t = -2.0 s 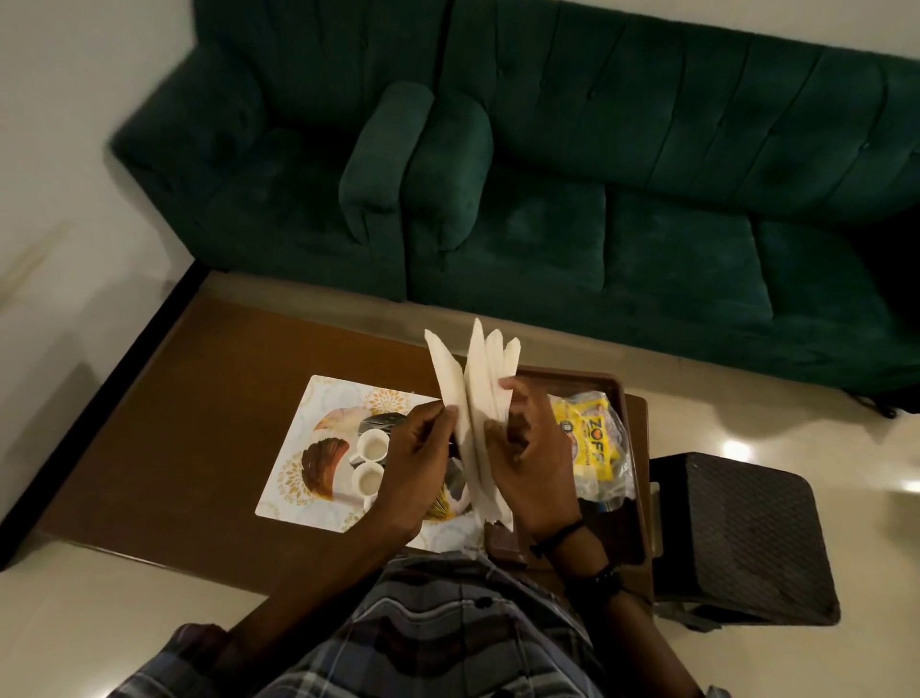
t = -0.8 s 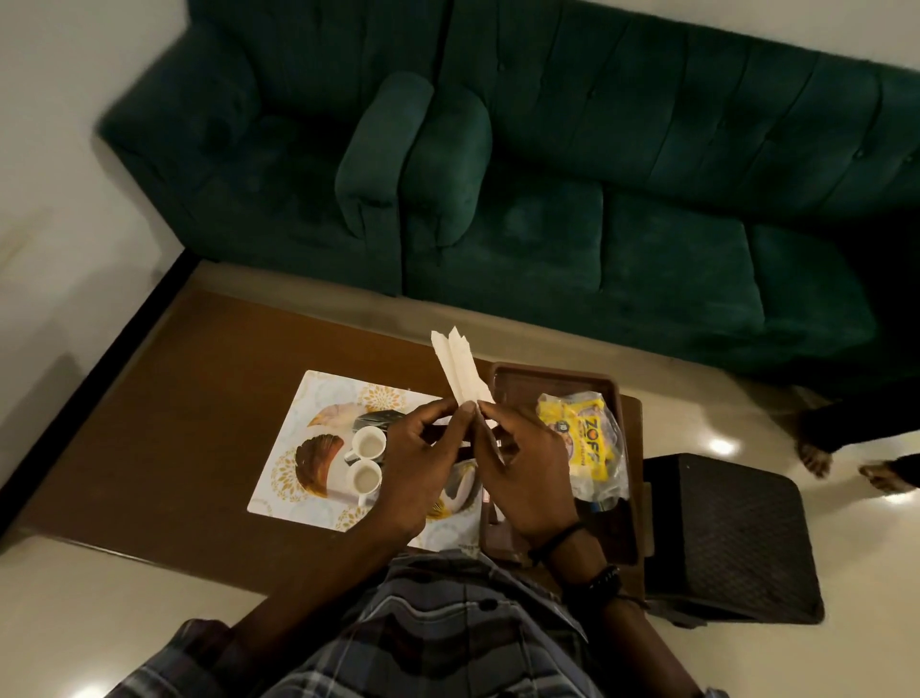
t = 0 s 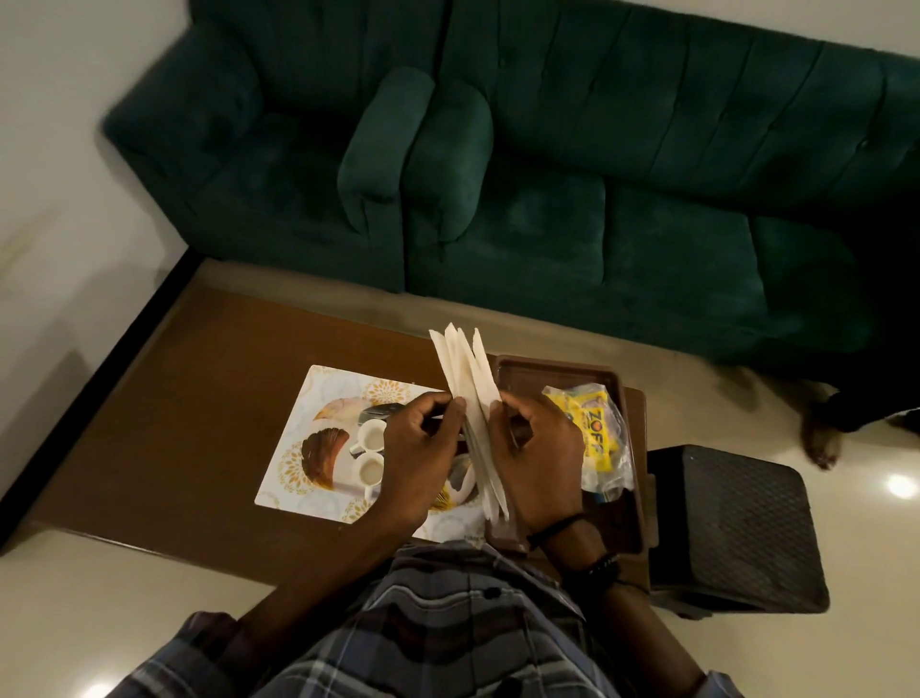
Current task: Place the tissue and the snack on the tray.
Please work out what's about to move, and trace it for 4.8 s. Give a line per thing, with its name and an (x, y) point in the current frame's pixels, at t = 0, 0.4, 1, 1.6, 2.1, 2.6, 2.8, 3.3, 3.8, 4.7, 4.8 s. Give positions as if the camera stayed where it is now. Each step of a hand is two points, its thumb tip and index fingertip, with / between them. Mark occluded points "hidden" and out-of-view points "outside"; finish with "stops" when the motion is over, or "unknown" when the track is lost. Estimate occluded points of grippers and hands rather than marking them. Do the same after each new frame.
folded white tissues: (473, 403) (457, 388) (420, 445) (373, 429) (389, 422) (392, 418) (391, 438) (390, 409) stops
left hand: (458, 400)/(464, 401) (456, 395)/(458, 404) (395, 389)/(397, 392) (309, 360)/(332, 374) (341, 386)/(348, 381) (360, 428)/(352, 402) (362, 445)/(356, 433) (361, 408)/(362, 396) (369, 421)/(370, 400) (365, 413)/(365, 401) (366, 411)/(365, 400)
right hand: (499, 404)/(494, 395) (470, 430)/(467, 409) (424, 423)/(416, 422) (399, 432)/(372, 472) (402, 458)/(404, 432) (415, 446)/(418, 428) (422, 456)/(419, 437) (426, 416)/(416, 399) (418, 420)/(410, 410) (420, 419)/(409, 401) (423, 418)/(412, 401)

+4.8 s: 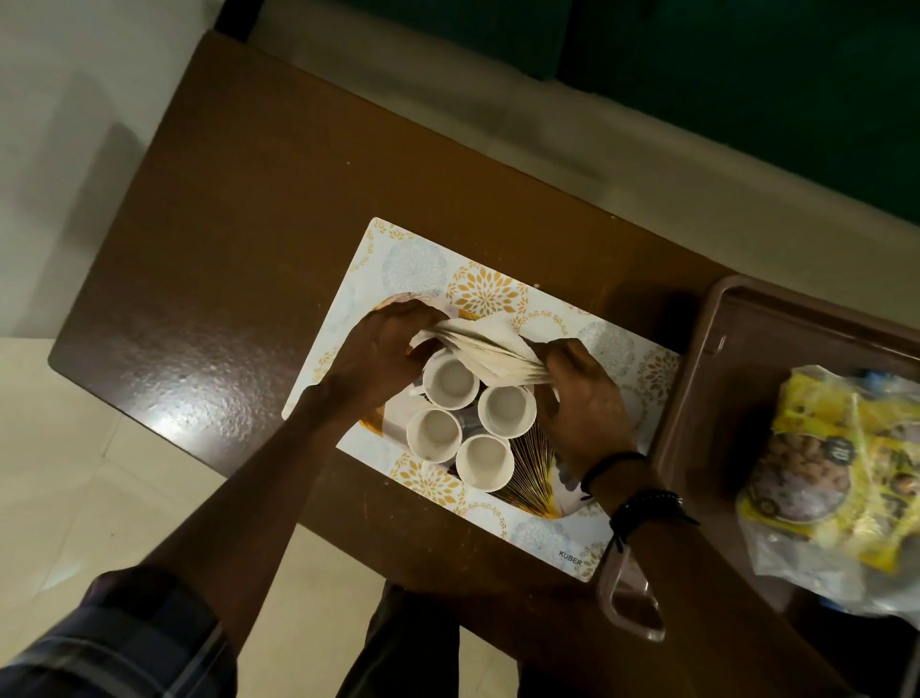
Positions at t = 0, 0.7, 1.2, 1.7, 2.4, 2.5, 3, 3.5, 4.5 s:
clear zip bag with blue seal: (837, 486) (837, 486) (837, 486) (853, 473) (726, 512) (690, 532) (505, 605) outside (551, 592)
yellow Zoff soya chunks packet: (834, 469) (834, 469) (834, 469) (844, 460) (751, 510) (723, 530) (613, 634) outside outside
left hand: (442, 345)/(445, 321) (443, 347)/(452, 310) (439, 368)/(462, 317) (622, 568)/(653, 508) outside/(636, 608) outside/(608, 623) outside unknown
right hand: (543, 383)/(529, 344) (540, 378)/(531, 341) (546, 407)/(554, 341) (796, 546)/(908, 549) (817, 594)/(836, 619) (770, 635)/(780, 654) outside outside outside

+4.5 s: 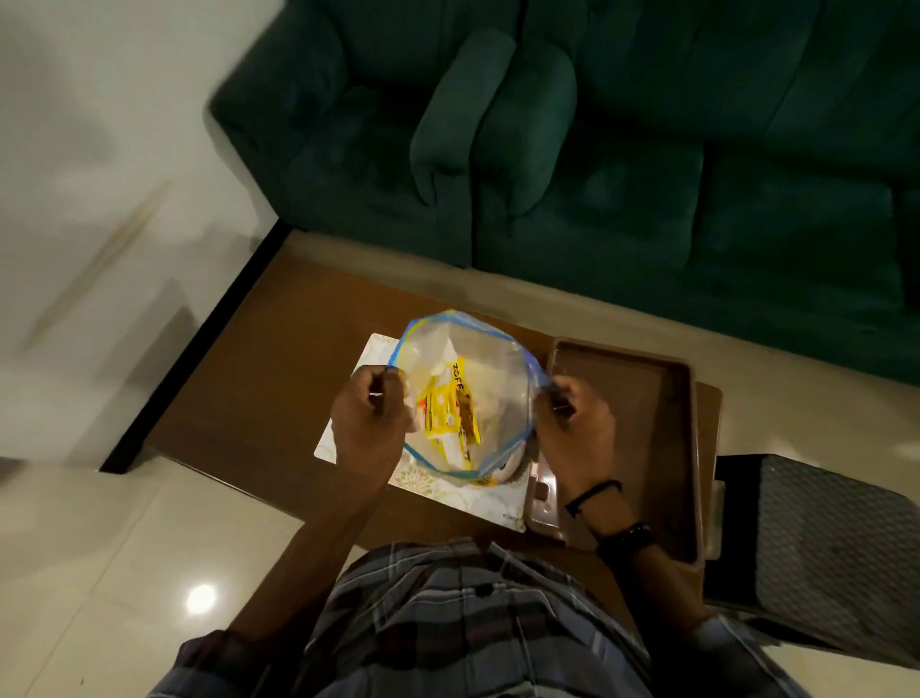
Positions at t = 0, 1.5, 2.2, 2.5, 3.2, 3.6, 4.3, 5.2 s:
clear zip bag with blue seal: (463, 394) (424, 415) (449, 446) (448, 431) (413, 439) (394, 415) (383, 460) (552, 582)
yellow Zoff soya chunks packet: (451, 406) (564, 411) (594, 426) (591, 443) stops
yellow Zoff soya chunks packet: (436, 409) (608, 405) (630, 431) stops
left hand: (393, 371)/(404, 384) (341, 410)/(345, 413) (408, 463)/(404, 425) (420, 450)/(388, 420) (297, 386)/(315, 407) (309, 382)/(296, 374) (378, 475)/(388, 399) (527, 577)/(547, 543)
right hand: (538, 396)/(544, 387) (593, 417)/(580, 395) (604, 439)/(606, 440) (538, 425)/(517, 458) (466, 432)/(452, 409) (453, 414)/(492, 362) (413, 457)/(417, 399) (565, 591)/(562, 588)

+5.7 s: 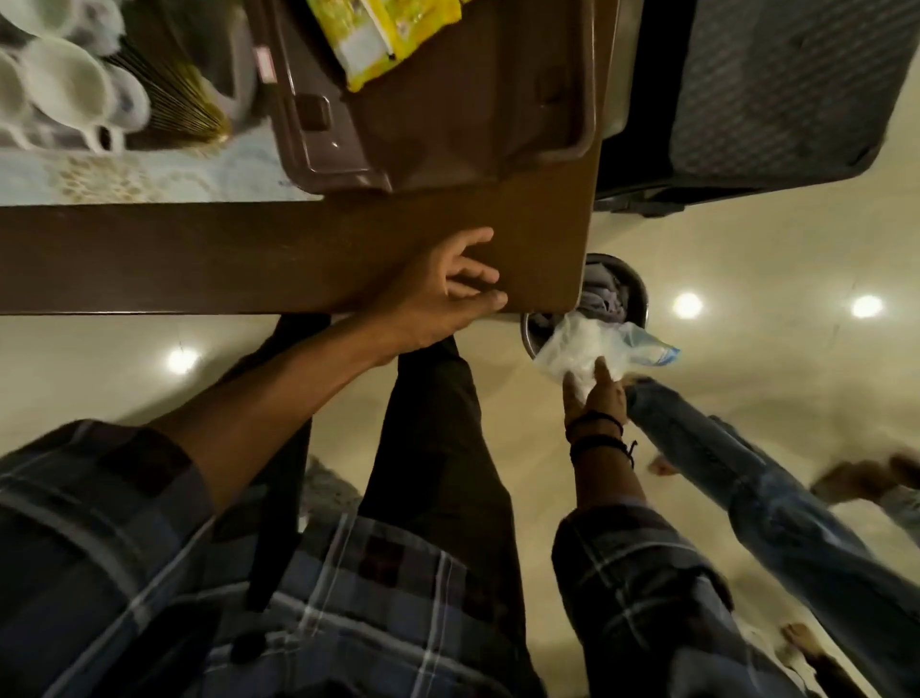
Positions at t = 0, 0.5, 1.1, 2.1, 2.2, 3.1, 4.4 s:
clear zip bag with blue seal: (597, 350) (565, 336) stops
yellow Zoff soya chunks packet: (381, 22) (381, 22) (381, 22) outside outside outside outside
left hand: (506, 297)/(489, 229) (506, 318)/(504, 278) (407, 204)/(383, 139) outside outside outside outside
right hand: (600, 364)/(610, 368) (588, 324)/(587, 339) (527, 129)/(571, 118) outside outside outside (327, 22)/outside

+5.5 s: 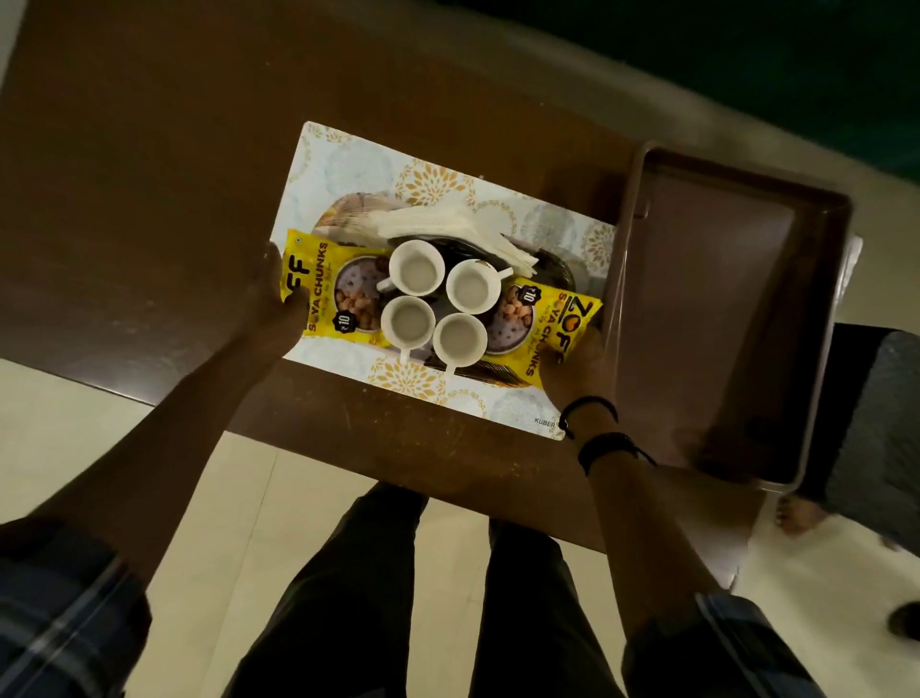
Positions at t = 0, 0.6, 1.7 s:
yellow Zoff soya chunks packet: (338, 289) (354, 300) hidden
brown plastic tray: (719, 314) (719, 314) outside
left hand: (302, 288)/(270, 245) (546, 399)/(520, 335) (824, 494)/(825, 444)
right hand: (551, 346)/(579, 322) (676, 383)/(741, 363) outside

